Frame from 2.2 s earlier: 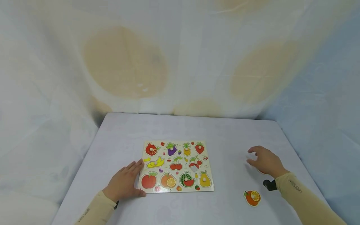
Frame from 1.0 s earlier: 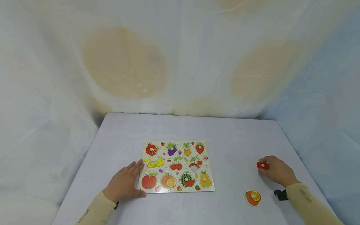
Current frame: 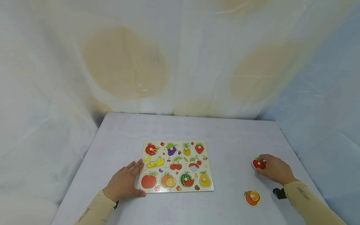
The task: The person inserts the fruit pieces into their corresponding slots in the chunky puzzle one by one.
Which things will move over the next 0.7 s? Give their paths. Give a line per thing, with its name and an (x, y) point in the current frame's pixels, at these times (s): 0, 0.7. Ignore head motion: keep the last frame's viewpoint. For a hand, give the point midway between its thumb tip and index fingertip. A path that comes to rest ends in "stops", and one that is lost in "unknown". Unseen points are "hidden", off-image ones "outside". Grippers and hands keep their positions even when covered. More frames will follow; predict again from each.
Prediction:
red apple puzzle piece: (259, 164) (210, 155)
right hand: (258, 165) (212, 157)

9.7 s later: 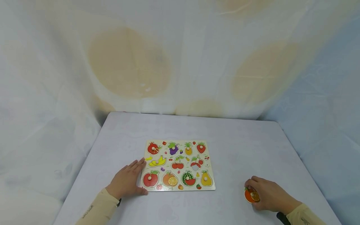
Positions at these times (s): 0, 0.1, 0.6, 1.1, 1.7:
orange fruit puzzle piece: (253, 195) (252, 195) (248, 191) (232, 180) (186, 173)
right hand: (249, 198) (249, 197) (245, 192) (229, 181) (185, 175)

